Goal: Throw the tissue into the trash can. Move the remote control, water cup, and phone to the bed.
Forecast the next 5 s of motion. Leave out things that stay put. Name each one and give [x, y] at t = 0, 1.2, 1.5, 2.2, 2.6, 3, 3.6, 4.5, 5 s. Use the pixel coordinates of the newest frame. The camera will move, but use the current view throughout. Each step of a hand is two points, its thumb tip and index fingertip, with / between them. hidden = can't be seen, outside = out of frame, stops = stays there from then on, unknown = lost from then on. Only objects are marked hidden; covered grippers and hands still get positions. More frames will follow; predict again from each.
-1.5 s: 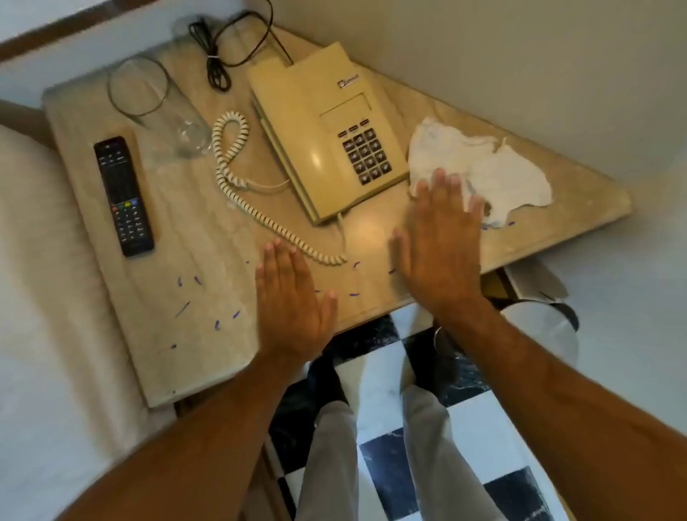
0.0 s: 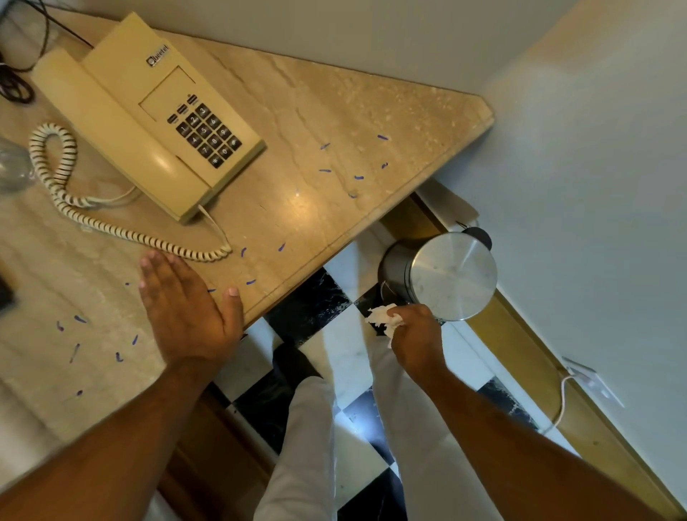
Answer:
white tissue: [384, 319] [429, 267] hidden hidden hidden hidden hidden hidden hidden
round steel trash can lid: [453, 276] [495, 252] [457, 266] [450, 274] stops
black remote control: [4, 290] [4, 290] [4, 290] [4, 290] outside outside outside outside outside
clear drinking glass: [13, 167] [13, 167] [13, 167] [13, 167] [13, 167] [13, 167] [13, 167] outside outside
left hand: [225, 285]/[164, 254] [225, 283]/[166, 256] [226, 283]/[168, 256] [88, 332]/[19, 321] outside outside outside [7, 174]/outside outside
right hand: [404, 328]/[393, 314] [435, 275]/[463, 256] [430, 292]/[442, 275] [112, 292]/[111, 258] [39, 245]/[39, 200] [45, 248]/[47, 207] [41, 247]/[45, 204] [46, 258]/[52, 200] [57, 253]/[56, 194]

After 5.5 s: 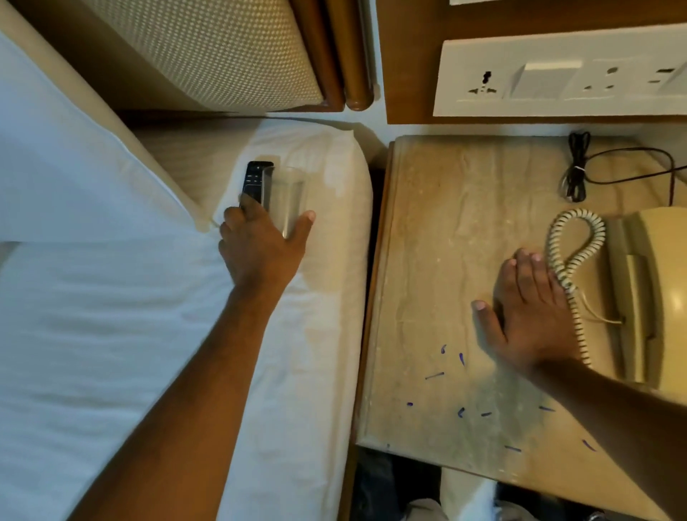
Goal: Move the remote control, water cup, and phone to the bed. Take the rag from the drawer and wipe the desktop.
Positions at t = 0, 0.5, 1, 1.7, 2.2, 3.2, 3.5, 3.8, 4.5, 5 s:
clear drinking glass: [283, 201] [272, 211] stops
beige corded telephone: [653, 301] [653, 301] [644, 311] [225, 325] [243, 323] stops
wooden drawer: hidden hidden hidden hidden hidden outside outside outside outside [491, 471]
red cloth rag: hidden hidden hidden hidden hidden [498, 502] [469, 482] [487, 514] [621, 384] [621, 384]
left hand: [307, 212]/[243, 201] [504, 316]/[450, 297] [660, 267]/[598, 279] [216, 296]/[195, 304] [437, 430]/[403, 376] [437, 397]/[415, 344] stops
right hand: [482, 298]/[515, 262] outside outside/[677, 314] [266, 318]/[288, 321] [475, 519]/[490, 481] outside [463, 510]/[477, 463] outside/[504, 500] outside [547, 484]/[517, 443]

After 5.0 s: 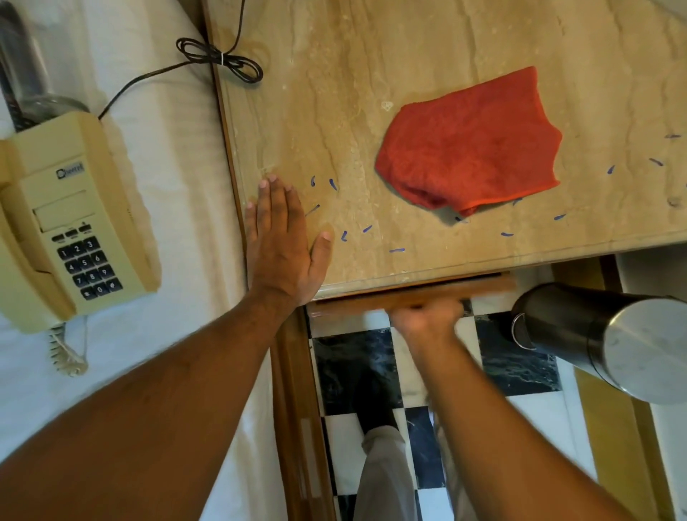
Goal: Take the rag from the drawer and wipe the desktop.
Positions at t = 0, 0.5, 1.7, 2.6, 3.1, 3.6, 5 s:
red cloth rag: [470, 145] [470, 145] [649, 168] [472, 74] [489, 69] [482, 219] [303, 175]
left hand: [321, 231]/[285, 188] [321, 234]/[284, 192] [388, 224]/[359, 177] [385, 231]/[363, 176] [385, 230]/[364, 175] [380, 230]/[361, 176] [330, 190]/[317, 143]
right hand: [447, 281]/[419, 260] [434, 162]/[438, 139] [580, 168]/[619, 122] [409, 100]/[438, 55] [422, 101]/[453, 55] [503, 52]/[517, 22] [483, 52]/[513, 2]

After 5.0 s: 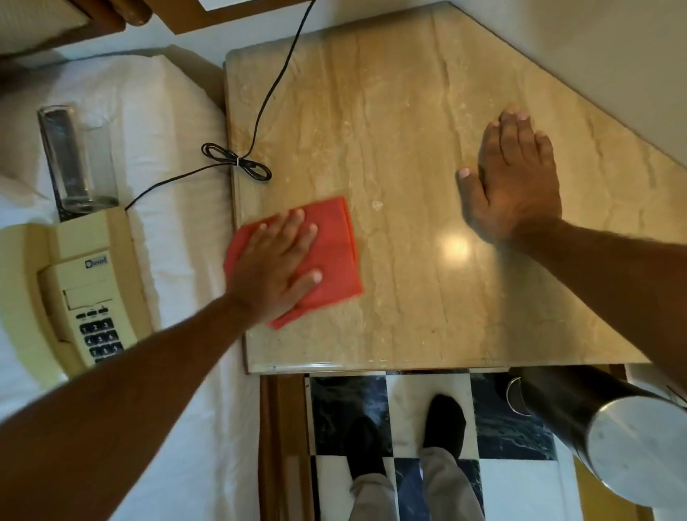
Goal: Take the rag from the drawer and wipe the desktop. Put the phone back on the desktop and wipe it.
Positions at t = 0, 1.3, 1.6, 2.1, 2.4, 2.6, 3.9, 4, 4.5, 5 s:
beige corded telephone: [73, 295] [73, 295] [81, 298] [181, 277] [400, 160] [491, 122] [500, 132] [503, 136] [456, 127] [455, 123]
red cloth rag: [298, 258] [374, 318] [374, 318] [374, 318] [374, 318] [374, 318] [374, 318] [374, 318] [374, 318] [364, 323]
left hand: [320, 277]/[314, 230] [174, 289]/[130, 261] [19, 311]/[68, 304] [111, 279]/[160, 250] [284, 95]/[297, 144] [357, 123]/[347, 133] [419, 138]/[403, 134] [428, 145]/[403, 132] [362, 96]/[361, 104] [395, 186]/[378, 136]
right hand: [468, 169]/[499, 123] [341, 206]/[357, 178] [50, 314]/[115, 292] [165, 288]/[236, 245] [393, 171]/[429, 152] [494, 121]/[511, 119] [517, 117]/[526, 122] [521, 119]/[529, 123] [469, 107]/[504, 115] [376, 373]/[347, 313]

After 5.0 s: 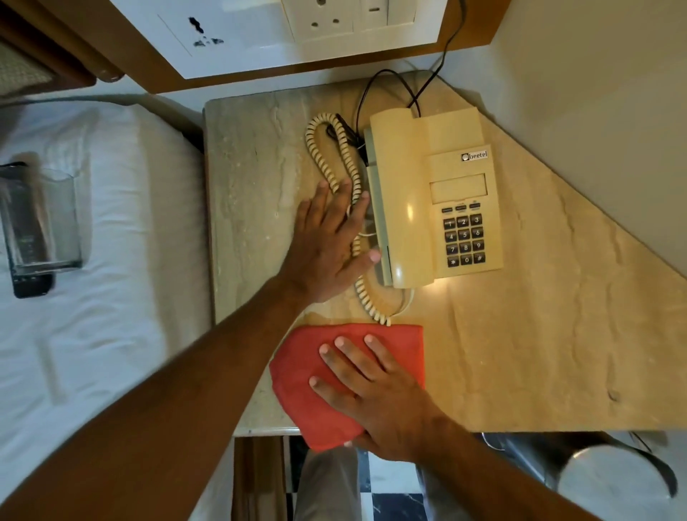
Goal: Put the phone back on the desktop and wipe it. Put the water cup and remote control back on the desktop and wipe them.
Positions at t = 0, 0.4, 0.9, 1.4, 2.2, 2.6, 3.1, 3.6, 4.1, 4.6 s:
black remote control: [24, 231] [24, 231] [24, 231] [24, 231] [24, 231] [24, 231] [24, 231] [24, 231] [83, 236] [251, 352]
clear drinking glass: [44, 222] [44, 222] [44, 222] [44, 222] [159, 237] [206, 236] [253, 159] [250, 154] stops
red cloth rag: [343, 381] [430, 309] [399, 241] [374, 300] [167, 314] [257, 328] [335, 303] [338, 305] [316, 296] [257, 280]
left hand: [376, 252]/[360, 198] [379, 261]/[361, 199] [380, 261]/[367, 206] [261, 227]/[241, 187] [148, 246]/[193, 255] [210, 256]/[221, 254] [268, 195]/[221, 148] [201, 202]/[145, 150] [99, 282]/[119, 290] [252, 316]/[285, 312]
right hand: [355, 440]/[326, 376] [447, 327]/[444, 278] [400, 330]/[390, 257] [368, 363]/[358, 309] [146, 323]/[124, 276] [252, 330]/[224, 285] [295, 350]/[294, 301] [288, 360]/[295, 296] [284, 306]/[284, 273] [252, 304]/[243, 252]

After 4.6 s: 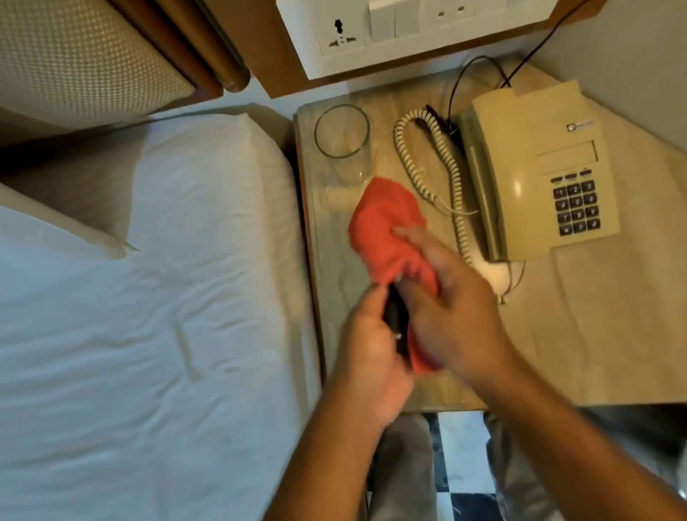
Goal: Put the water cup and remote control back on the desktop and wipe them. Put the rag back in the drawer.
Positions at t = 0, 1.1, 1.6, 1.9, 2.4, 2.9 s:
black remote control: [396, 317] [337, 244] stops
red cloth rag: [394, 252] [462, 325] [532, 494] outside outside [455, 422]
left hand: [396, 284]/[428, 278] [378, 354]/[352, 317] [388, 363]/[365, 320] unknown
right hand: [399, 271]/[391, 223] [429, 355]/[429, 314] [447, 477]/[451, 419] unknown

